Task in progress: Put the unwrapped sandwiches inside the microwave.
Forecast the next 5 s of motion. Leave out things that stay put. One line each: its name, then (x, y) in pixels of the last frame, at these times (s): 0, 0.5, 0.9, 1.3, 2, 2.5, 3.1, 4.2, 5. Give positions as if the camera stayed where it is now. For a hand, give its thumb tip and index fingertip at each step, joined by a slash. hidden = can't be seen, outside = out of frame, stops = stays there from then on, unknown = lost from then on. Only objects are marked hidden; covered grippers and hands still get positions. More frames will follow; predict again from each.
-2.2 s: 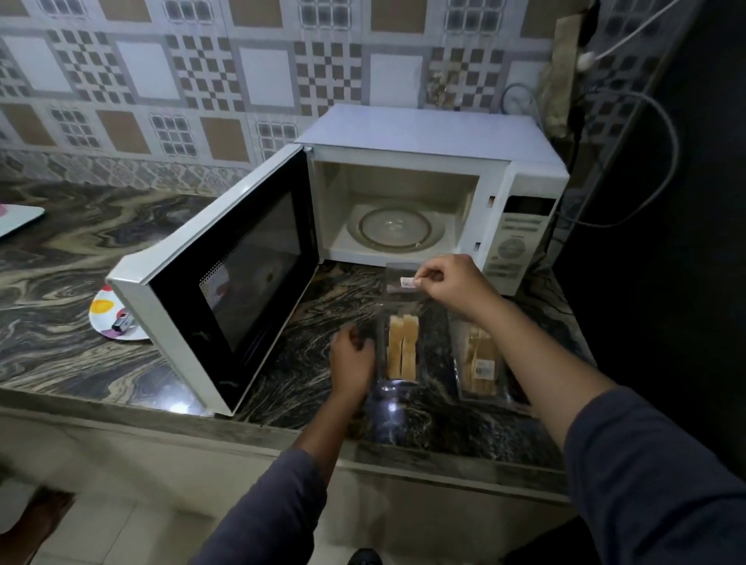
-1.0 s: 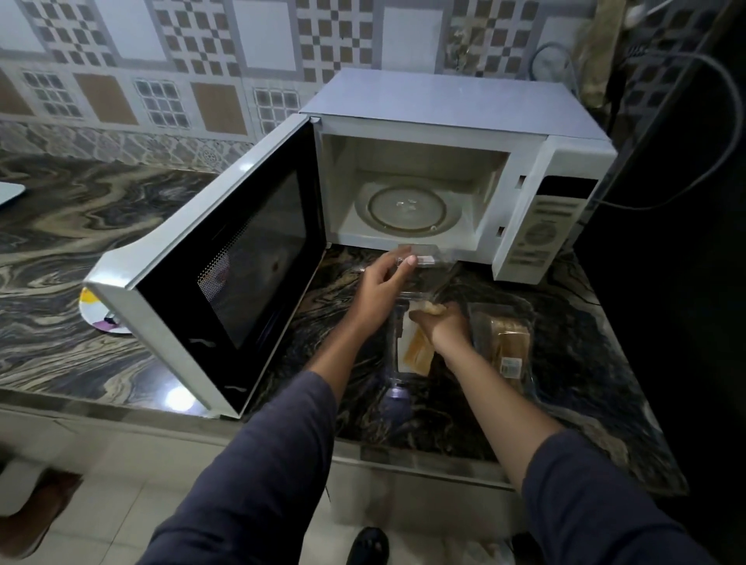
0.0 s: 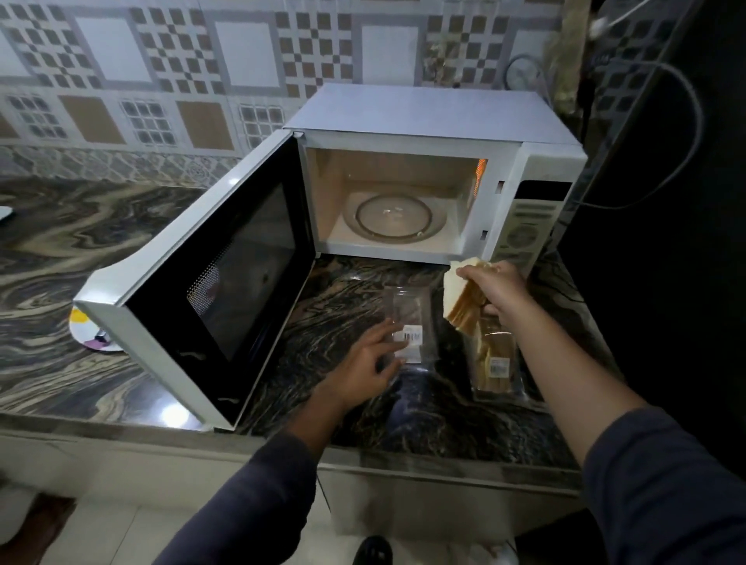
triangular sandwich: (463, 297) (442, 245) (428, 220) (425, 213) (417, 213) (418, 206) stops
clear plastic sandwich box: (409, 332) (394, 294) (407, 302) stops
clear plastic sandwich box: (495, 361) (495, 361) (495, 361) (495, 361) (495, 361) (495, 361) (495, 361) (492, 350) (494, 345)
left hand: (402, 357)/(407, 341) (362, 296)/(372, 291) (368, 303)/(387, 300) (365, 277)/(361, 264) (368, 271)/(360, 257) (367, 283)/(356, 274) (413, 394)/(406, 374) (483, 401)/(476, 391) (476, 398)/(470, 389)
right hand: (457, 268)/(477, 266) (434, 219)/(455, 218) (420, 190)/(434, 196) (412, 183)/(429, 181) (405, 195)/(417, 192) (425, 220)/(438, 210) (520, 361)/(514, 352) (491, 390)/(490, 400) (525, 309)/(530, 309)

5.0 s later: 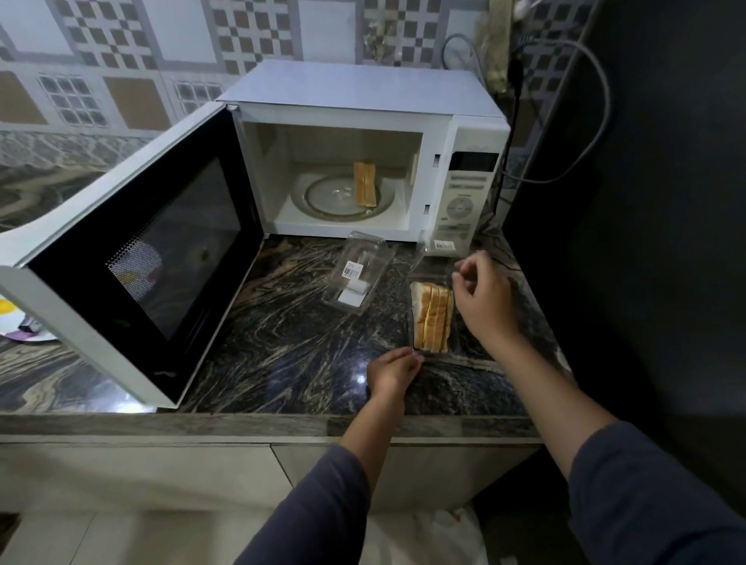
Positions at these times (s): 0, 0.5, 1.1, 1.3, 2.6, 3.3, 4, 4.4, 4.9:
triangular sandwich: (431, 316) (430, 326) (433, 314) (444, 329) (421, 256) (330, 196) (332, 189) stops
left hand: (420, 360)/(416, 353) (418, 360)/(417, 353) (414, 355)/(413, 348) (413, 351)/(413, 345) (299, 345)/(289, 325) (296, 269)/(290, 253) (300, 261)/(296, 255) stops
right hand: (457, 271)/(462, 271) (406, 296)/(430, 292) (421, 297)/(443, 282) (427, 312)/(451, 288) (406, 233)/(431, 220) (319, 160)/(333, 174) (319, 164)/(338, 164) (323, 162)/(342, 162) (326, 167)/(345, 153)

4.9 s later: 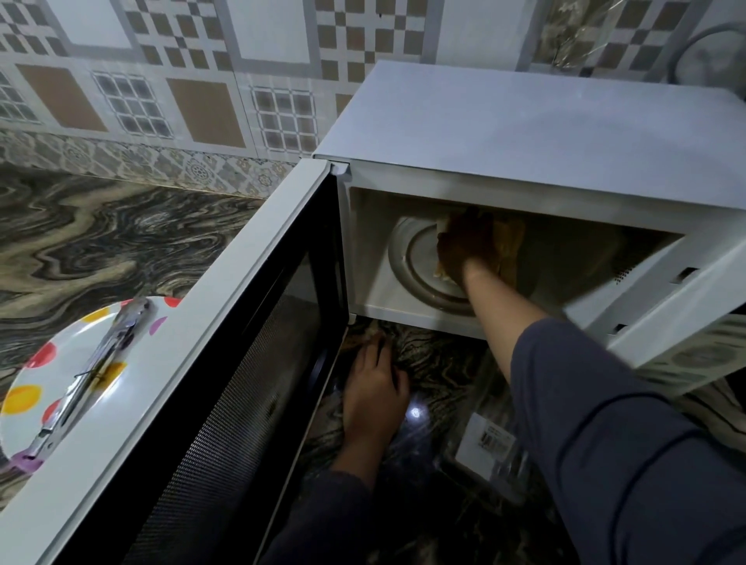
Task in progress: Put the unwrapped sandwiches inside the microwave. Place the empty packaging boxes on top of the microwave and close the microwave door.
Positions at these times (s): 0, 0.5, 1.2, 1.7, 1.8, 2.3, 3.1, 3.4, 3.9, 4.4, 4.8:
clear plastic sandwich box: (490, 433) (490, 433) (498, 444) (488, 472) (487, 472) (498, 481) (498, 481) (498, 481) (498, 481) (498, 481) (503, 477)
clear plastic sandwich box: (636, 518) (636, 518) (636, 518) (636, 518) (636, 518) (636, 518) (621, 525) (623, 534) (619, 548) (605, 543) (586, 510)
left hand: (398, 372)/(389, 345) (396, 374)/(388, 355) (454, 481)/(464, 507) (452, 531)/(457, 545) (453, 531)/(458, 544) outside outside outside outside (555, 560)/(475, 482) (548, 517)/(456, 432)
right hand: (448, 227)/(477, 204) (470, 271)/(488, 257) (514, 507)/(534, 492) (504, 550)/(515, 535) (504, 547)/(515, 534) outside outside outside outside outside/(692, 525) (559, 564)/(649, 506)

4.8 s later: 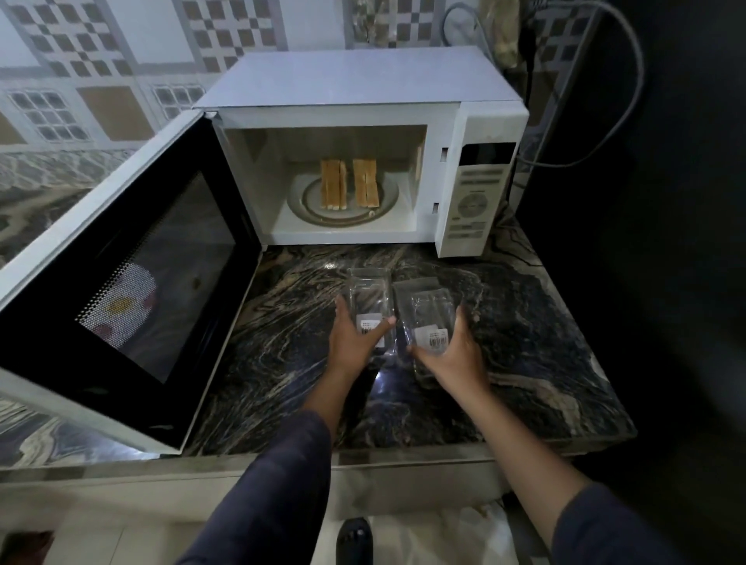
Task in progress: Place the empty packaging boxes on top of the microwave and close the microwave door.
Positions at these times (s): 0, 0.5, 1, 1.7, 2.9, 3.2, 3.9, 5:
white microwave door with dark window: (134, 277) (134, 277) (134, 277) (134, 277) (134, 277) (134, 277) (179, 291) (326, 220)
clear plastic sandwich box: (371, 310) (363, 320) (356, 304) (315, 3) (337, 51) stops
clear plastic sandwich box: (427, 319) (441, 334) (469, 304) (445, 17) (397, 46) stops
left hand: (395, 319)/(340, 294) (389, 336)/(341, 305) (393, 316)/(340, 284) (350, 4)/outside (332, 45)/(293, 47) (278, 58)/(247, 50) outside (417, 246)/(422, 256)
right hand: (406, 346)/(460, 305) (421, 361)/(462, 326) (445, 336)/(500, 292) (404, 24)/(470, 2) (405, 59)/(432, 44) (396, 98)/(415, 72) outside (429, 182)/(426, 169)

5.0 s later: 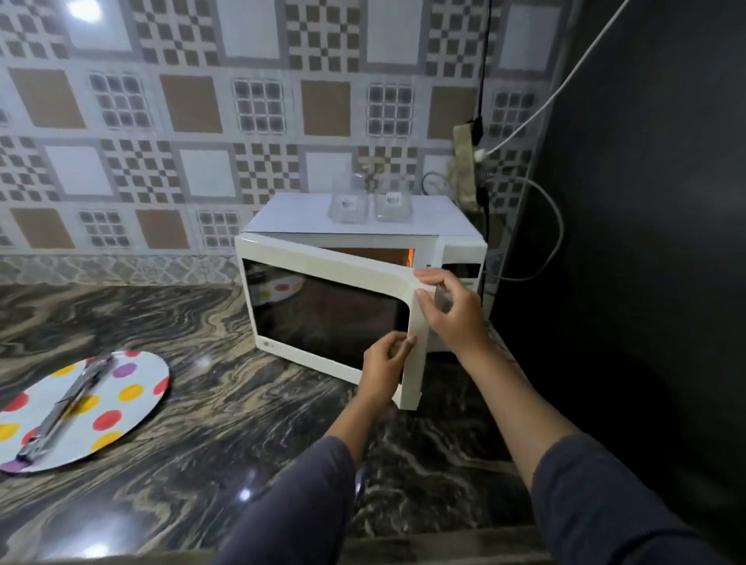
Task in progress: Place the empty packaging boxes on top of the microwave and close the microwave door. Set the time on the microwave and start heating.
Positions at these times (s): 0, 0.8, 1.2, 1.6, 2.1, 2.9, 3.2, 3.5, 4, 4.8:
white microwave door with dark window: (332, 317) (320, 304) (324, 302) (324, 299) (328, 296) (334, 292) (336, 290) (336, 290) (343, 288) (343, 288)
left hand: (413, 337)/(417, 346) (421, 300)/(422, 321) (423, 309)/(421, 331) (425, 306)/(424, 325) (425, 305)/(425, 324) (425, 303)/(426, 321) (425, 302)/(425, 320) (424, 305)/(426, 322) stops
right hand: (421, 290)/(419, 281) (421, 268)/(443, 231) (424, 268)/(438, 233) (424, 263)/(438, 237) (422, 263)/(439, 237) (422, 261)/(444, 239) (422, 259)/(444, 239) (434, 274)/(447, 234) (446, 314)/(465, 287) (447, 327)/(462, 297)

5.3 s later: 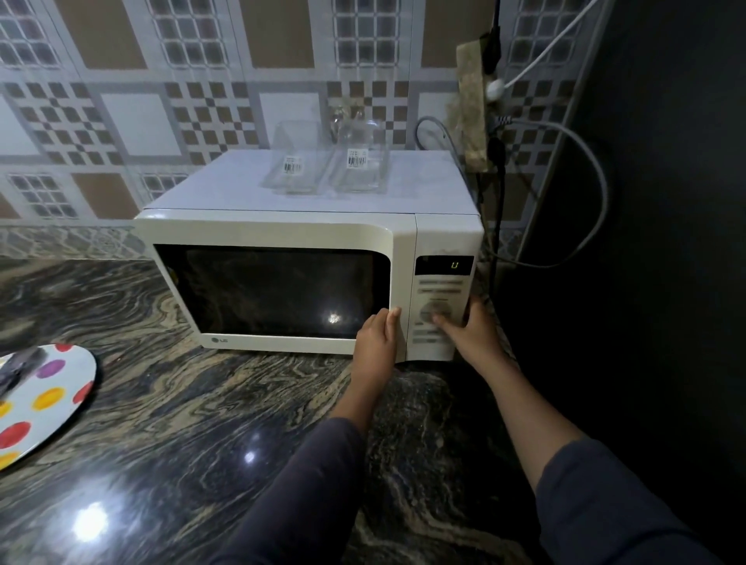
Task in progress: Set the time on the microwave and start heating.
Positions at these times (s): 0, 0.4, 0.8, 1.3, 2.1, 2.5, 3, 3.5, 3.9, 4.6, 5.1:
left hand: (393, 310)/(395, 333) (394, 326)/(394, 338) (359, 392)/(348, 364) (355, 392)/(347, 363) (354, 392)/(346, 362) (356, 392)/(346, 363) (356, 393)/(347, 365) (380, 337)/(376, 328) (390, 294)/(393, 304) (394, 294)/(395, 315) (393, 295)/(393, 317)
right hand: (431, 315)/(453, 290) (435, 314)/(455, 298) (418, 395)/(424, 374) (419, 397)/(421, 372) (420, 397)/(422, 372) (420, 397)/(422, 372) (420, 397)/(421, 374) (434, 373)/(450, 356) (425, 347)/(449, 332) (443, 235)/(461, 206) (434, 236)/(448, 210)

